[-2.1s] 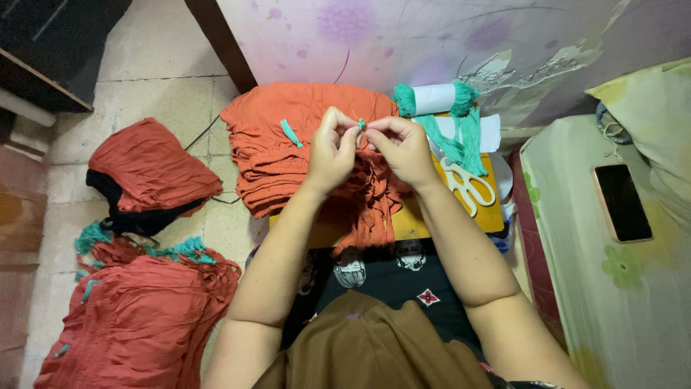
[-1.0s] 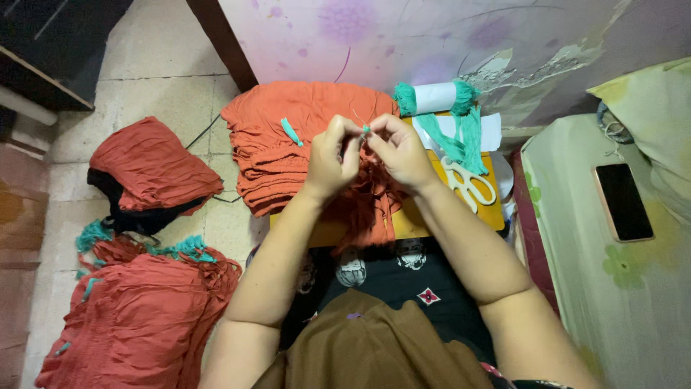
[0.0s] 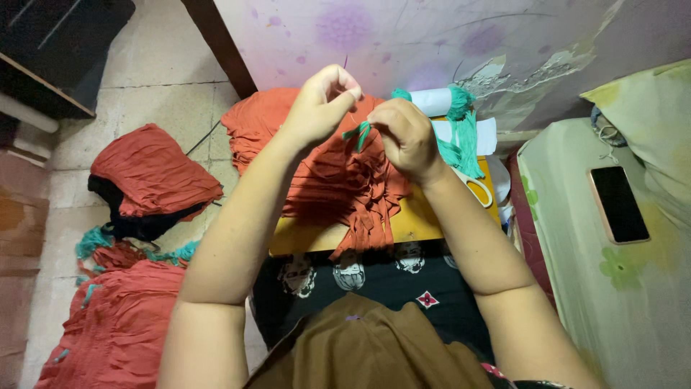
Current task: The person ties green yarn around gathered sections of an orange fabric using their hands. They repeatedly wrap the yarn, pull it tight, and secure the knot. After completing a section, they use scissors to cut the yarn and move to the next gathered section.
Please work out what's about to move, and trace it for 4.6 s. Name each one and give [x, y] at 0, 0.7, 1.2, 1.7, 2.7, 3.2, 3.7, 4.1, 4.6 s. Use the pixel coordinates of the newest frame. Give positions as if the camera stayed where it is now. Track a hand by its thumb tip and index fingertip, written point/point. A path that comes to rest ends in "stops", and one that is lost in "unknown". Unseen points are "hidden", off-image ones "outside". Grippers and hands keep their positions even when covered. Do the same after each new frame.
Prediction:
teal yarn tassel: [360, 133] [351, 146] [355, 152] [359, 157] [359, 164] [351, 161] [360, 163] [355, 155] [356, 155]
left hand: [354, 94]/[354, 95] [357, 126]/[358, 133] [358, 144]/[359, 142] [355, 151]/[357, 150] [354, 160]/[356, 162] [358, 156]/[357, 161] [356, 156]/[354, 159] [347, 150]/[350, 153] [350, 153]/[351, 154]
right hand: [382, 119]/[372, 120] [366, 139]/[360, 133] [360, 142]/[362, 139] [362, 145]/[357, 143] [364, 154]/[360, 156] [390, 124]/[378, 124] [362, 151]/[363, 148] stops

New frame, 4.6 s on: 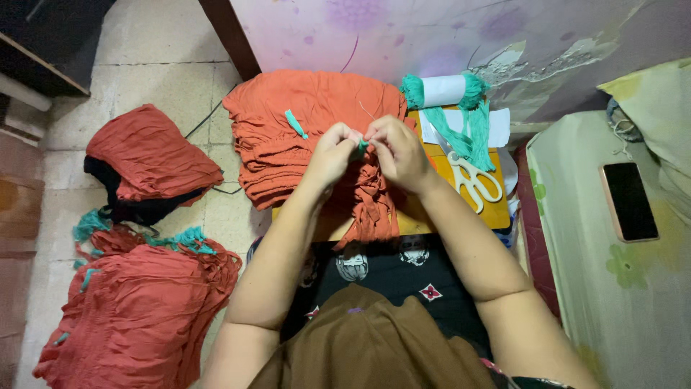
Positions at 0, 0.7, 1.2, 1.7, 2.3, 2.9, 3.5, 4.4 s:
teal yarn tassel: [362, 146] [363, 146] hidden hidden [368, 152] [362, 135] [365, 127] [378, 122]
left hand: [355, 144]/[356, 145] [359, 143]/[360, 145] [360, 142]/[360, 142] [361, 147]/[361, 146] [363, 144]/[365, 143] [352, 132]/[352, 136] [354, 124]/[360, 132] [365, 130]/[363, 129]
right hand: [368, 138]/[371, 141] [373, 125]/[371, 118] [362, 139]/[370, 138] [369, 144]/[372, 141] [367, 139]/[370, 139] [379, 123]/[378, 127] [404, 90]/[403, 77] [390, 111]/[384, 108]

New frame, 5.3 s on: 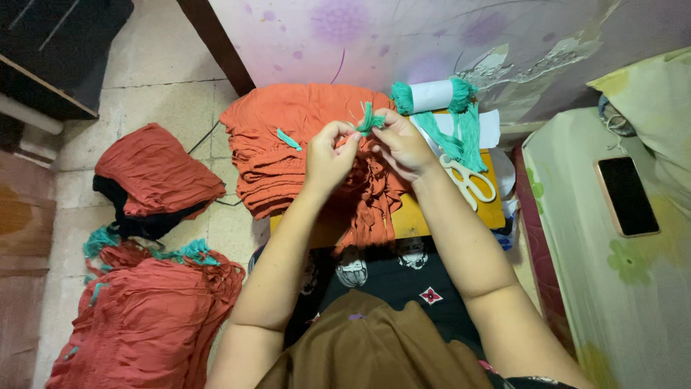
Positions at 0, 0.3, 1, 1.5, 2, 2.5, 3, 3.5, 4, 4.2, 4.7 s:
teal yarn tassel: [369, 121] [380, 132] [370, 123] [375, 133] [369, 133] [375, 136] [376, 141] [374, 139] [369, 136] [359, 141] [367, 165]
left hand: [356, 134]/[354, 131] [364, 144]/[363, 139] [353, 135]/[353, 131] [362, 145]/[367, 129] [360, 141]/[361, 135] [351, 152]/[358, 145] [353, 157]/[357, 138] [356, 143]/[361, 137] [349, 151]/[356, 144] [346, 138]/[361, 149] [358, 145]/[366, 146]
right hand: [369, 126]/[369, 124] [364, 132]/[360, 120] [387, 116]/[385, 93] [375, 121]/[357, 106] [364, 151]/[345, 119] [377, 142]/[369, 149] [370, 154]/[382, 153] [374, 155]/[358, 119] [369, 137]/[362, 152] [357, 143]/[354, 158] [353, 135]/[354, 136]

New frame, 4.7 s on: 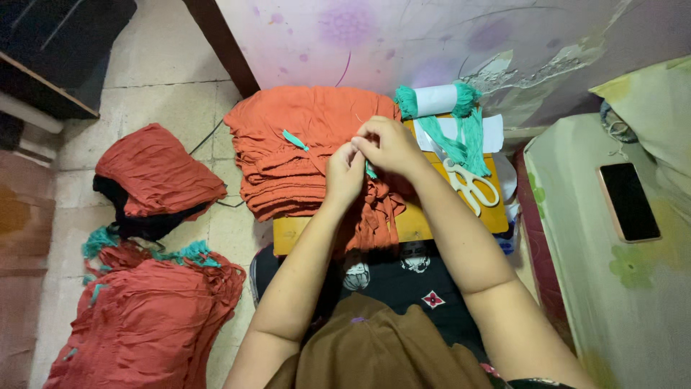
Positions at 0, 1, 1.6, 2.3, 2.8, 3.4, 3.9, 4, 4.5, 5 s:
teal yarn tassel: [370, 170] [362, 166] [363, 166] [359, 163] [352, 154] [344, 152] [351, 169] [349, 169] [351, 161] [353, 153]
small orange comb: [413, 158] [413, 158] [404, 150] [356, 157] [363, 164] [345, 163] [364, 169] [368, 170] [384, 175] [384, 175]
left hand: [361, 149]/[370, 151] [353, 145]/[357, 150] [357, 141]/[366, 142] [352, 140]/[363, 141] [345, 132]/[354, 135] [341, 132]/[350, 136] [353, 145]/[362, 147] [350, 144]/[360, 150] [353, 149]/[365, 163] [350, 156]/[360, 161]
right hand: [357, 140]/[358, 140] [360, 151]/[363, 156] [404, 161]/[412, 145] [372, 160]/[364, 154] [383, 165]/[370, 160] [363, 161]/[355, 161] [363, 145]/[343, 128] [359, 142]/[347, 138] [361, 131]/[350, 132] [356, 153]/[347, 146]

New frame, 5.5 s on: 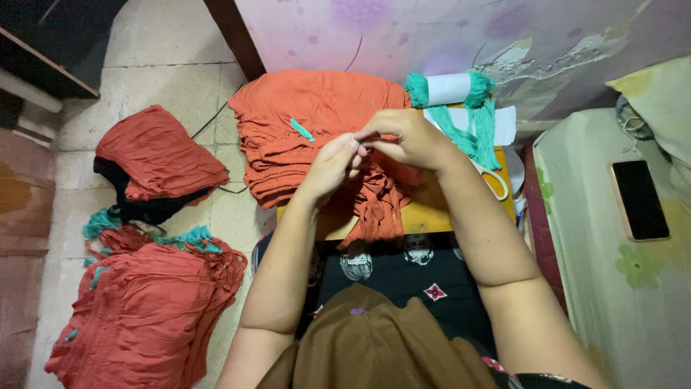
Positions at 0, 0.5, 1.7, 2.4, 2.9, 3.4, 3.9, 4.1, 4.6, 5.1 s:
teal yarn tassel: hidden hidden [344, 129] [366, 134] [378, 132] [365, 124] [369, 131] [366, 127] [381, 141] [358, 124]
left hand: [356, 143]/[366, 151] [361, 139]/[366, 152] [345, 133]/[351, 135] [364, 136]/[366, 139] [373, 134]/[378, 138] [358, 125]/[365, 128] [363, 133]/[364, 140] [358, 127]/[360, 132] [374, 141]/[375, 147] [356, 122]/[360, 126]
right hand: [364, 142]/[358, 141] [367, 142]/[362, 140] [394, 121]/[396, 118] [377, 123]/[383, 120] [375, 146]/[371, 142] [367, 133]/[375, 124] [376, 136]/[376, 131] [369, 141]/[367, 135] [380, 126]/[378, 124] [387, 112]/[386, 104]

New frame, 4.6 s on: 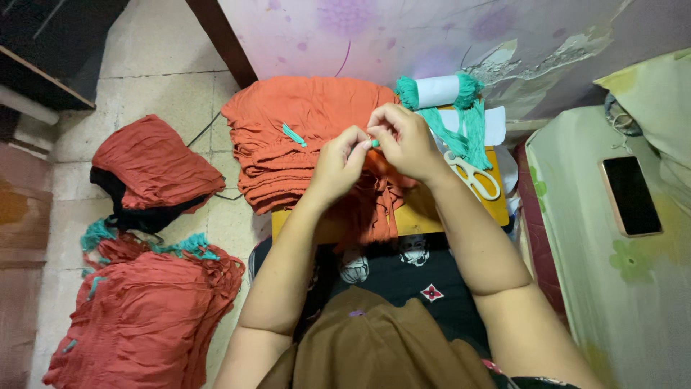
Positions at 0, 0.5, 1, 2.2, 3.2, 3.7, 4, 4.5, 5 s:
teal yarn tassel: [374, 144] [350, 128] [350, 125] [365, 115] [360, 118] [357, 119] [355, 127] [352, 139] [355, 141]
left hand: [367, 144]/[368, 149] [348, 125]/[352, 129] [352, 119]/[358, 122] [358, 118]/[363, 121] [363, 112]/[358, 109] [352, 121]/[353, 120] [353, 122]/[358, 122] [362, 136]/[364, 133] [363, 135]/[364, 135]
right hand: [372, 128]/[370, 127] [378, 114]/[377, 106] [368, 130]/[362, 127] [364, 125]/[370, 116] [368, 104]/[367, 107] [364, 111]/[362, 115] [366, 126]/[360, 128] [374, 124]/[372, 122] [366, 136]/[370, 135]

